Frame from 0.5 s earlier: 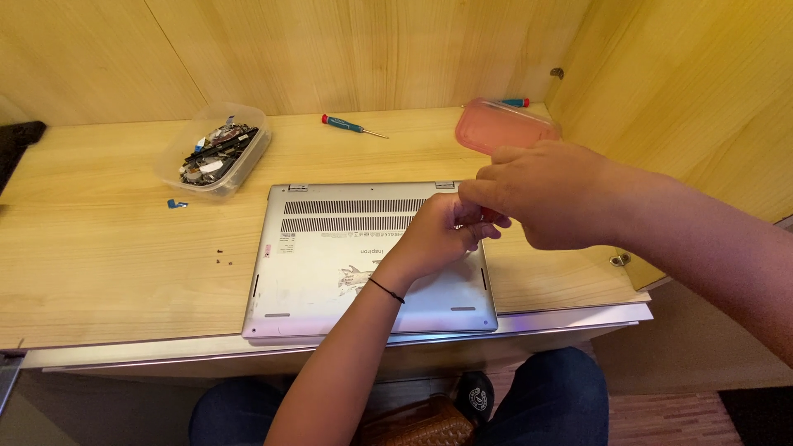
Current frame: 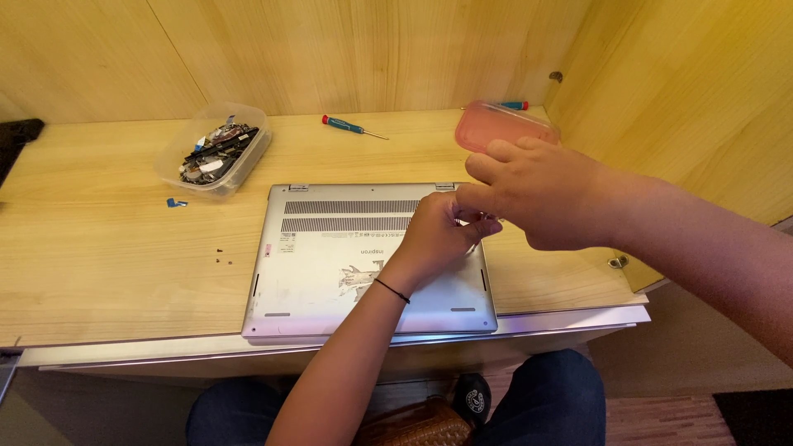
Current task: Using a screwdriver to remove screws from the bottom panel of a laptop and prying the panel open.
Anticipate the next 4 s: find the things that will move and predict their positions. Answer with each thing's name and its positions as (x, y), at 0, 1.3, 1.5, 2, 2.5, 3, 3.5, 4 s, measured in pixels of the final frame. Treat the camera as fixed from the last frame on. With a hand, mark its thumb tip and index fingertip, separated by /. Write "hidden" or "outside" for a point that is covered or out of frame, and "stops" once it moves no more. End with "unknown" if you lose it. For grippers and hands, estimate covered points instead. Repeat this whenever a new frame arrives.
red-handled screwdriver: (484, 219) hidden hidden (548, 184) (502, 228) (535, 193) stops
tiny dark screw: hidden hidden hidden (488, 195) (444, 219) (372, 230) (302, 242) (234, 253)
left hand: (492, 227)/(493, 218) (484, 232)/(481, 227) (485, 232)/(478, 224) (425, 209)/(416, 183) (442, 213)/(445, 213) (230, 247)/(229, 245) (254, 220)/(257, 216) (362, 184)/(349, 190)
right hand: (526, 212)/(486, 199) (505, 216)/(486, 206) (510, 225)/(482, 216) (561, 178)/(564, 184) (524, 226)/(516, 224) (550, 206)/(541, 190) (527, 245)/(514, 230) (462, 326)/(482, 281)

